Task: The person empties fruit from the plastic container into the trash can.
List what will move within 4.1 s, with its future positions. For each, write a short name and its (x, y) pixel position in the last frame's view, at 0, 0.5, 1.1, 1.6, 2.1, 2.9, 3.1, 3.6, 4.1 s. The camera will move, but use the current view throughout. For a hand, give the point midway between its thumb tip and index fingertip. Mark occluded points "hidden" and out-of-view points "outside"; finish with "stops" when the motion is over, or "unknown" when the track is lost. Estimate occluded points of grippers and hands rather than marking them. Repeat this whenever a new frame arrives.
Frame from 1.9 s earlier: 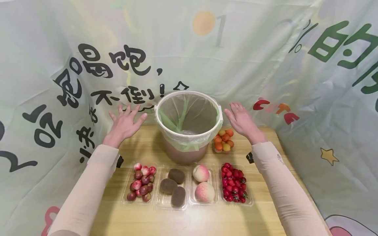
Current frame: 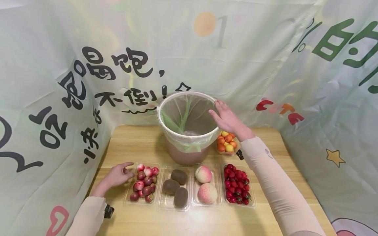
clear plastic container: (142, 184) (142, 184) (142, 184) (139, 175) (140, 155) (138, 133) (138, 128) (139, 117) (148, 108)
bunch of small red plums: (144, 183) (144, 183) (142, 183) (140, 174) (140, 153) (137, 132) (137, 127) (139, 115) (148, 107)
left hand: (136, 170) (136, 177) (135, 180) (132, 171) (132, 151) (127, 130) (127, 126) (130, 114) (139, 105)

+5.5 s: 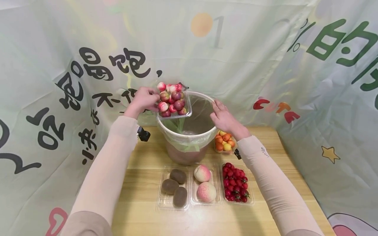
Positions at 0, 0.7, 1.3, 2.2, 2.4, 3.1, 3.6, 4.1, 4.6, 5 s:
clear plastic container: (173, 101) (177, 97) (178, 97) (177, 94) (177, 93) (178, 92) (177, 91) stops
bunch of small red plums: (171, 99) (176, 98) (177, 96) (177, 94) (177, 93) (178, 96) (179, 108) (177, 102) (177, 101) (178, 105)
left hand: (162, 97) (166, 91) (168, 87) (166, 85) (166, 85) (166, 84) (166, 84) stops

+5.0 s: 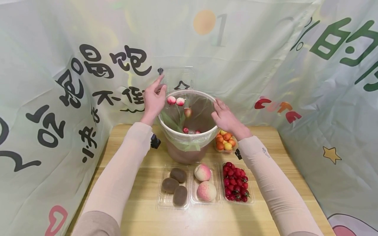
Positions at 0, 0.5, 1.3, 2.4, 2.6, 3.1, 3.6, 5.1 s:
clear plastic container: (179, 88) (178, 87) (178, 87) (178, 87) (177, 87) (166, 84) (143, 81) (138, 127)
bunch of small red plums: (180, 104) (180, 120) (190, 132) stops
left hand: (167, 79) (167, 79) (167, 78) (166, 78) (165, 78) (155, 75) (132, 73) (125, 119)

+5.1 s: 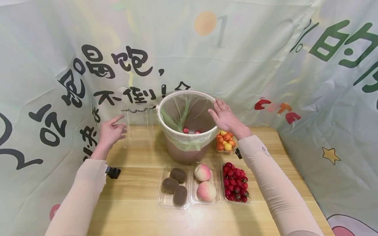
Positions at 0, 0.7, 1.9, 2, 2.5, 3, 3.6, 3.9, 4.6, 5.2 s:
clear plastic container: (139, 127) (140, 148) (138, 171) (138, 171) (139, 174) stops
left hand: (126, 119) (130, 143) (130, 166) (130, 166) (129, 169) (129, 166) (134, 158) (151, 166) (163, 174) (163, 176)

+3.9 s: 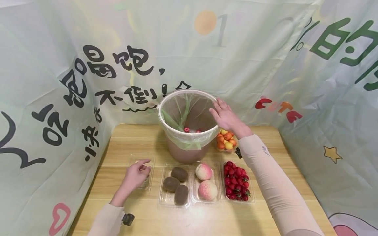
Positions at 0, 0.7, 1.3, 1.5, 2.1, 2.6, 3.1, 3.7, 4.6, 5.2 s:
clear plastic container: (176, 186) (176, 186) (176, 185) (177, 185) (176, 185) (176, 184) (173, 183) (169, 174) (152, 157) (146, 148)
three brown kiwis: (177, 184) (177, 184) (177, 184) (178, 184) (178, 184) (178, 184) (175, 182) (171, 173) (154, 155) (149, 146)
left hand: (152, 165) (164, 173) (165, 175) (165, 175) (168, 179) (166, 180) (164, 178) (159, 169) (141, 151) (134, 142)

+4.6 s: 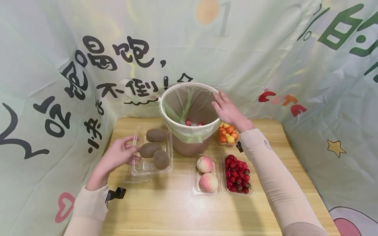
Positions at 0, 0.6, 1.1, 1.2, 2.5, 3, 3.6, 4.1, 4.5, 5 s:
clear plastic container: (153, 150) (147, 141) (150, 122) (152, 118) (177, 92) (181, 89) (181, 88) (180, 85) (178, 83) (176, 83)
three brown kiwis: (155, 148) (150, 140) (151, 120) (153, 117) (176, 90) (181, 91) (181, 90) (180, 87) (178, 86) (178, 91)
left hand: (142, 145) (135, 136) (138, 118) (140, 115) (164, 89) (169, 86) (169, 81) (168, 79) (165, 77) (164, 78)

